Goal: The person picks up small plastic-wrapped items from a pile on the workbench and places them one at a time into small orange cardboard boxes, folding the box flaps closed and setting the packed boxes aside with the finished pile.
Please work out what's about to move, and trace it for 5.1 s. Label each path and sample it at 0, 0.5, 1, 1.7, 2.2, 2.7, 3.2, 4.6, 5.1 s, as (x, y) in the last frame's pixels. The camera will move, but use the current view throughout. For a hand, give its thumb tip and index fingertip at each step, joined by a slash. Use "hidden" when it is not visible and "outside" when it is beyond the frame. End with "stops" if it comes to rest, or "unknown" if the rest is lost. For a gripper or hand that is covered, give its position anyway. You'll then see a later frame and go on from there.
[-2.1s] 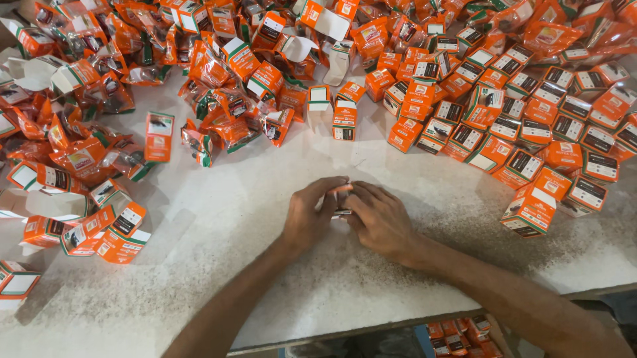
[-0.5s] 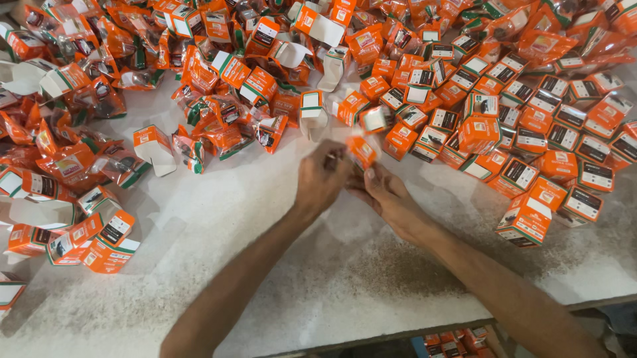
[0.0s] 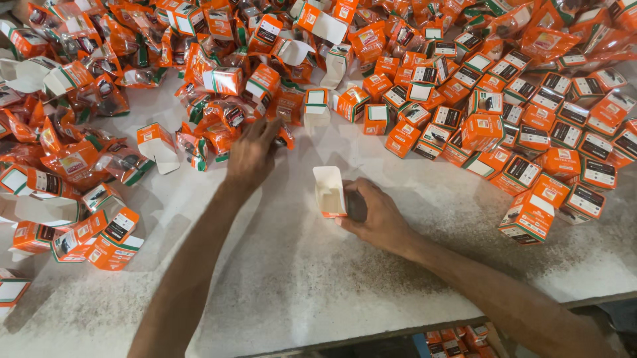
small orange cardboard box: (331, 198) (333, 198) (333, 198) (332, 199) (333, 201) (336, 204) (340, 205) (397, 120) (397, 120)
small orange cardboard box: (317, 106) (317, 106) (317, 106) (317, 106) (317, 106) (317, 106) (317, 106) (342, 187) (339, 194)
small orange cardboard box: (262, 85) (262, 85) (262, 85) (262, 85) (262, 85) (262, 85) (262, 85) (284, 104) (301, 125)
orange plastic-wrapped item: (276, 133) (337, 208) (337, 203) (333, 201) (333, 202) hidden hidden hidden hidden
orange plastic-wrapped item: (288, 104) (288, 104) (288, 104) (288, 104) (288, 104) (288, 104) (288, 104) (302, 137) (344, 198)
left hand: (276, 142)/(282, 116) (328, 219)/(335, 194) (331, 193)/(301, 161) (329, 197)/(320, 194) (326, 190)/(327, 195) (327, 217)/(338, 194) (335, 229)/(334, 215) (308, 148)/(301, 132) (334, 211)/(335, 182)
right hand: (338, 221)/(345, 188) (344, 225)/(338, 192) (335, 226)/(341, 191) (334, 224)/(340, 183) (342, 222)/(338, 196) (343, 222)/(354, 195) (339, 222)/(352, 192) (340, 207)/(346, 172) (336, 213)/(339, 182)

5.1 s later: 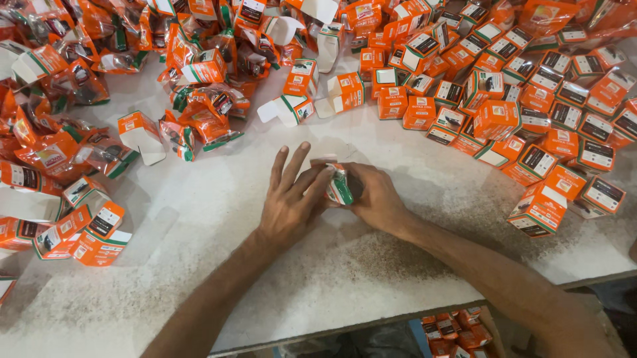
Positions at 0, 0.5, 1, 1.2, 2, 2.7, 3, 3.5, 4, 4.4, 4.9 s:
small orange cardboard box: (333, 182) (327, 181) (327, 185) (329, 180) (332, 186) (329, 184) (417, 84) hidden hidden hidden hidden
small orange cardboard box: (293, 108) (293, 108) (293, 108) (293, 108) (293, 108) (293, 108) (298, 111) (321, 170) (337, 181) (329, 179) (324, 179)
orange plastic-wrapped item: (214, 129) (214, 129) (214, 129) (214, 129) (214, 129) (214, 129) (214, 129) (223, 134) (311, 175) (332, 184) (326, 182)
left hand: (329, 199)/(329, 170) (323, 179)/(303, 156) (333, 186)/(321, 174) (325, 177)/(321, 170) (318, 188)/(327, 166) (321, 203)/(323, 183) (277, 123)/(278, 105) (243, 149)/(230, 124) (321, 189)/(303, 181) (329, 185)/(327, 175) (321, 174)/(316, 170)
right hand: (331, 201)/(333, 169) (332, 208)/(337, 168) (332, 204)/(337, 162) (331, 205)/(342, 158) (332, 203)/(339, 178) (338, 194)/(338, 172) (343, 169)/(356, 124) (324, 189)/(331, 154) (334, 202)/(335, 173) (332, 207)/(332, 172) (332, 204)/(331, 170)

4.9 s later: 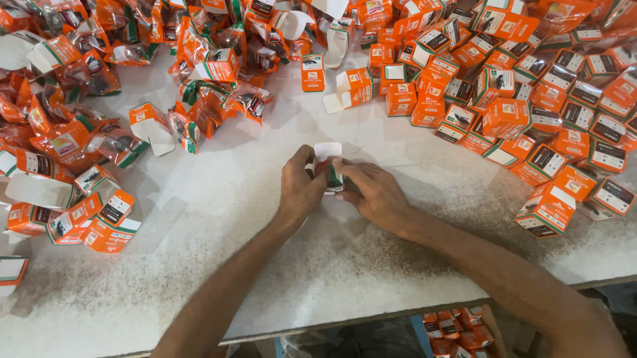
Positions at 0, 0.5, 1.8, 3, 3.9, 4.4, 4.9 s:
small orange cardboard box: (353, 87) (353, 87) (353, 87) (335, 170) (333, 172) (331, 175) (334, 178)
orange plastic-wrapped item: (249, 102) (249, 102) (249, 102) (288, 133) (337, 173) (331, 177) hidden
left hand: (327, 168)/(322, 164) (328, 170)/(329, 161) (333, 192)/(339, 182) (281, 137)/(286, 118) (329, 165)/(321, 151) (317, 164)/(317, 167) (330, 193)/(333, 173)
right hand: (338, 198)/(337, 164) (340, 194)/(341, 176) (339, 198)/(343, 182) (339, 191)/(342, 156) (334, 198)/(342, 155) (335, 197)/(336, 167) (335, 194)/(349, 166)

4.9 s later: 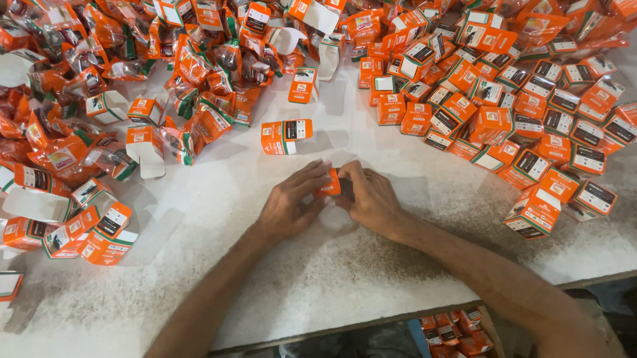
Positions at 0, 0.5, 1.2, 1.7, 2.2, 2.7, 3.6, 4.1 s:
small orange cardboard box: (329, 184) (329, 186) (437, 84) (437, 84) (437, 84) (437, 84) (437, 84) hidden
small orange cardboard box: (287, 136) (287, 136) (331, 165) (332, 178) (333, 176) (325, 176) (333, 181) (367, 118)
orange plastic-wrapped item: (212, 119) (212, 119) (212, 119) (299, 172) (333, 174) (324, 178) hidden hidden
left hand: (326, 199)/(328, 179) (327, 207)/(330, 192) (280, 140)/(270, 124) (298, 176)/(290, 163) (326, 182)/(325, 169) (321, 175)/(316, 171) (331, 193)/(328, 183) (306, 189)/(298, 167)
right hand: (331, 200)/(344, 172) (333, 206)/(332, 190) (331, 192)/(336, 148) (330, 202)/(331, 172) (330, 204)/(329, 170) (329, 201)/(327, 171) (333, 197)/(348, 170) (354, 135)/(365, 102)

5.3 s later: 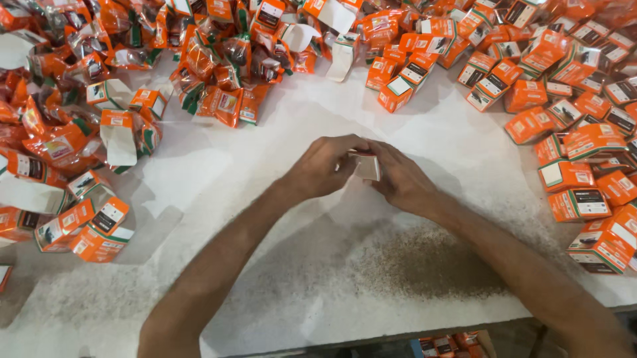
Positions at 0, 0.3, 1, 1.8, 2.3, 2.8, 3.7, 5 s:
small orange cardboard box: (365, 165) (352, 175) (345, 193) (336, 198) (335, 195) (345, 199) (527, 125) (527, 125)
small orange cardboard box: hidden hidden hidden hidden hidden hidden (351, 47) (338, 187)
orange plastic-wrapped item: (221, 105) (217, 102) (340, 197) (338, 198) hidden hidden hidden hidden
orange plastic-wrapped item: (251, 103) (251, 103) (251, 103) (251, 103) (251, 103) (251, 103) (251, 103) (340, 192)
left hand: (345, 158)/(362, 139) (220, 123)/(225, 87) (331, 210)/(340, 186) (333, 187)/(332, 183) (335, 189)/(332, 181) (339, 208)/(339, 199) (345, 73)/(356, 61) (334, 194)/(336, 179)
right hand: (363, 181)/(369, 137) (346, 195)/(352, 158) (342, 219)/(342, 185) (337, 219)/(348, 181) (347, 215)/(342, 185) (345, 214)/(349, 188) (371, 171)/(415, 124) (338, 219)/(341, 180)

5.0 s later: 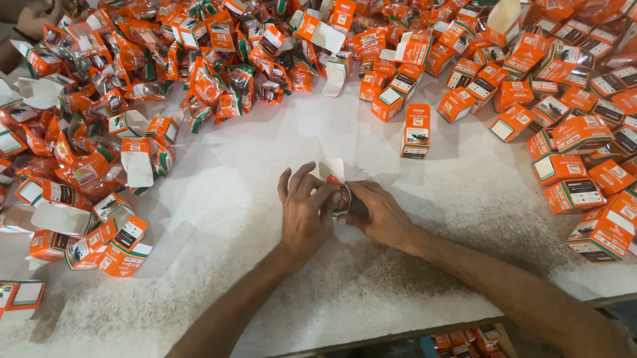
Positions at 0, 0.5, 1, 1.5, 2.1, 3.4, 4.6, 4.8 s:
small orange cardboard box: (336, 192) (332, 192) (340, 198) (340, 199) (339, 200) (522, 143) stops
small orange cardboard box: (416, 130) (416, 130) (416, 130) (416, 130) (416, 130) (423, 117) (352, 191) (346, 190)
left hand: (334, 199)/(335, 185) (333, 186)/(329, 185) (328, 188)/(335, 190) (327, 197)/(336, 179) (332, 207)/(332, 199) (426, 130)/(411, 116) (337, 204)/(339, 183) (339, 199)/(342, 193)
right hand: (340, 222)/(340, 186) (341, 216)/(349, 180) (352, 215)/(345, 190) (348, 217)/(346, 195) (348, 217)/(347, 183) (423, 149)/(446, 118) (353, 219)/(354, 182) (350, 218)/(348, 177)

